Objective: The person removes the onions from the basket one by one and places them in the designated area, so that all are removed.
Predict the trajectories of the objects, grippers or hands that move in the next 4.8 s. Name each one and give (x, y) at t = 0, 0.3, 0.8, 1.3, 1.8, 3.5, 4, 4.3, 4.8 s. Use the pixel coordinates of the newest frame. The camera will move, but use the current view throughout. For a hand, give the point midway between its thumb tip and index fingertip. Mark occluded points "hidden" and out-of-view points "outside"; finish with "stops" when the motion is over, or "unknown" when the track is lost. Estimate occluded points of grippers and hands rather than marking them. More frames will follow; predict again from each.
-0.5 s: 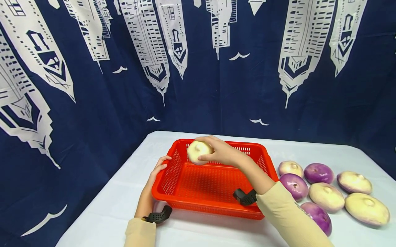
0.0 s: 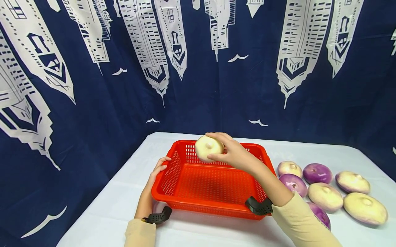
cream onion with purple tinge: (209, 149) (219, 145) (242, 139) (267, 145) (281, 156) (340, 194) (349, 204) (354, 210) (348, 217)
right hand: (211, 146) (223, 142) (247, 136) (273, 142) (287, 153) (351, 189) unknown

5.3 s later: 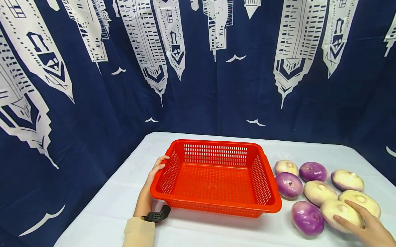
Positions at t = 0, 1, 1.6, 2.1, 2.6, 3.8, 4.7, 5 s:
right hand: (347, 207) (340, 210) (340, 210) (343, 208) (343, 208) (357, 196) (346, 153) (327, 144)

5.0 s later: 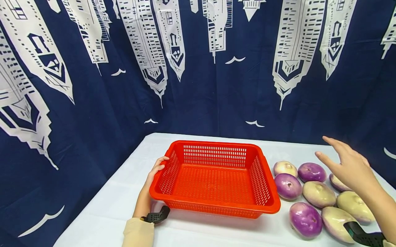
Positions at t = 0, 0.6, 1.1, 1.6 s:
right hand: (325, 145) (316, 153) (316, 155) unknown

